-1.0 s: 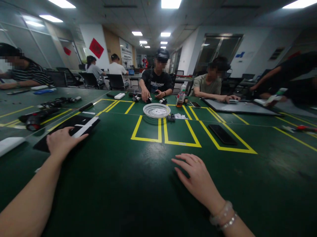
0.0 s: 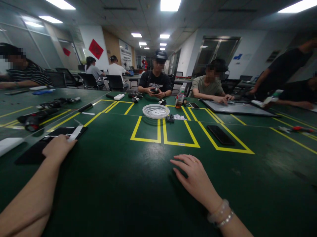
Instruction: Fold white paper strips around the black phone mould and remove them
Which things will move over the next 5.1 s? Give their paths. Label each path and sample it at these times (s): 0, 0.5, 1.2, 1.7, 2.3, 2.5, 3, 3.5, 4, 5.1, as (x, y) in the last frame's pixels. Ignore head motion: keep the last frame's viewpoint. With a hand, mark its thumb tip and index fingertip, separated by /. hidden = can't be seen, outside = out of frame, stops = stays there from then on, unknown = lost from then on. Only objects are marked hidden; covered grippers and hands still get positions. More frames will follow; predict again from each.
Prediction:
black flat plastic mould: (50, 144) (50, 144) (50, 144) (58, 141) (152, 157) (155, 161) (152, 161) (152, 161) (152, 160) (54, 141)
white flat strip: (111, 144) (134, 149) (190, 137) (201, 149) (197, 147) (192, 145) (150, 167) (149, 170) (148, 170) (66, 139)
right hand: (177, 169)/(170, 162) (172, 175)/(165, 167) (195, 149)/(194, 148) (202, 152)/(196, 149) (199, 151)/(197, 146) (194, 150)/(193, 145) (172, 175)/(163, 169) (169, 179)/(163, 170) (171, 176)/(164, 167) (178, 169)/(171, 162)

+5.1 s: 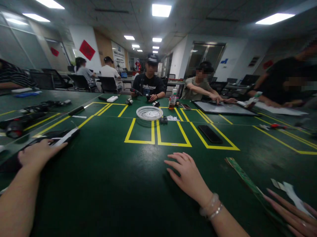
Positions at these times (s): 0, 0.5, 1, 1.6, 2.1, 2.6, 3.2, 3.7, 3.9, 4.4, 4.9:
black flat plastic mould: (42, 147) (40, 149) (37, 152) (37, 152) (41, 150) (44, 148) (143, 160) (145, 164) stops
white flat strip: (55, 145) (61, 141) (67, 137) (144, 165) (185, 135) (193, 144) (190, 144) (188, 138) (184, 125) (139, 171) (139, 172)
right hand: (171, 169)/(165, 162) (171, 169)/(165, 163) (170, 170)/(163, 160) (165, 175)/(159, 161) (192, 150)/(189, 150) (195, 153)/(191, 149) (190, 149)/(189, 146) (186, 149)/(186, 142) (178, 156)/(174, 147) (166, 177)/(155, 172) (162, 179)/(154, 166)

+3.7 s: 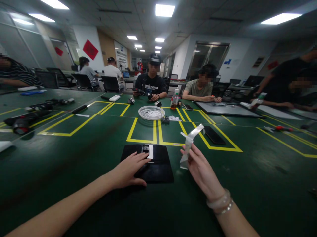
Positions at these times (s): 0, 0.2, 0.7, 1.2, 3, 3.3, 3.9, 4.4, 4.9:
black flat plastic mould: (147, 163) (146, 163) (146, 163) (146, 163) hidden (49, 146) stops
white flat strip: (191, 138) (187, 125) (141, 170) (141, 171) hidden (66, 148) (138, 163) (149, 147) (184, 143)
left hand: (145, 185)/(151, 160) (146, 190)/(157, 167) (148, 195)/(156, 172) (144, 183)/(150, 157) unknown
right hand: (188, 149)/(188, 142) (180, 156)/(176, 146) (168, 177)/(156, 171) (164, 178)/(156, 165) (175, 163)/(172, 153) (175, 163)/(171, 153) (165, 180)/(161, 159) (174, 161)/(172, 148) (188, 150)/(186, 148)

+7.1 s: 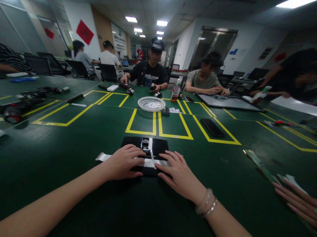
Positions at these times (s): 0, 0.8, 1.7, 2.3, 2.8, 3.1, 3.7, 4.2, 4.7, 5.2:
black flat plastic mould: (145, 156) (147, 157) (72, 127) (67, 131) (67, 133) (67, 133) (67, 132) (70, 131) (137, 146) (150, 156)
white flat strip: (141, 162) (140, 162) (74, 131) (73, 133) (114, 144) (142, 151) (142, 156) (142, 152) (189, 123) (162, 125)
left hand: (141, 173)/(145, 163) (142, 176)/(149, 152) (86, 132)/(80, 128) (84, 137)/(70, 144) unknown
right hand: (161, 174)/(154, 165) (163, 169)/(157, 159) (171, 159)/(166, 151) (170, 160)/(165, 153) (171, 160)/(165, 151) (165, 167)/(160, 152) (165, 169)/(160, 156) (166, 164)/(161, 154) (194, 141)/(194, 135) (180, 149)/(180, 138)

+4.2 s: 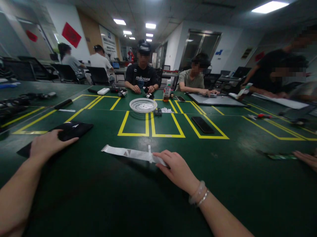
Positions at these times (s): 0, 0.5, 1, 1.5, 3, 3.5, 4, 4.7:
black flat plastic mould: (57, 138) (128, 148) (142, 157) (141, 157) (67, 133) (56, 139) stops
white flat strip: (135, 154) (179, 122) (153, 125) (135, 164) (72, 135) (64, 139) (67, 140) (135, 163)
left hand: (76, 138)/(64, 137) (126, 164)/(124, 150) (138, 177)/(139, 163) (139, 178)/(146, 168) (84, 136)/(77, 130) (78, 137)/(65, 138) (79, 139)/(72, 141) (129, 167)/(141, 159)
right hand: (159, 164)/(153, 154) (184, 139)/(185, 133) (171, 147)/(171, 137) (155, 173)/(150, 167) (159, 166)/(154, 164) (159, 166)/(154, 164) (158, 168)/(153, 165) (153, 174)/(146, 164)

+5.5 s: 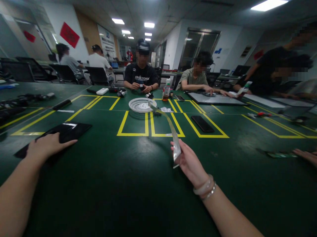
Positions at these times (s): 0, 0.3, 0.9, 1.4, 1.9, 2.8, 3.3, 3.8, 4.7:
black flat plastic mould: (73, 135) (78, 133) (141, 158) (139, 157) (138, 158) (90, 131) (49, 140) stops
white flat strip: (173, 130) (177, 139) (176, 135) (134, 166) (133, 166) (88, 138) (59, 141) (63, 139) (140, 154)
right hand: (178, 140)/(175, 139) (179, 140)/(177, 140) (176, 141)/(175, 136) (158, 168)/(148, 164) (153, 174)/(148, 165) (164, 156)/(159, 149) (164, 156)/(159, 149) (164, 156)/(159, 150) (157, 163)/(154, 156)

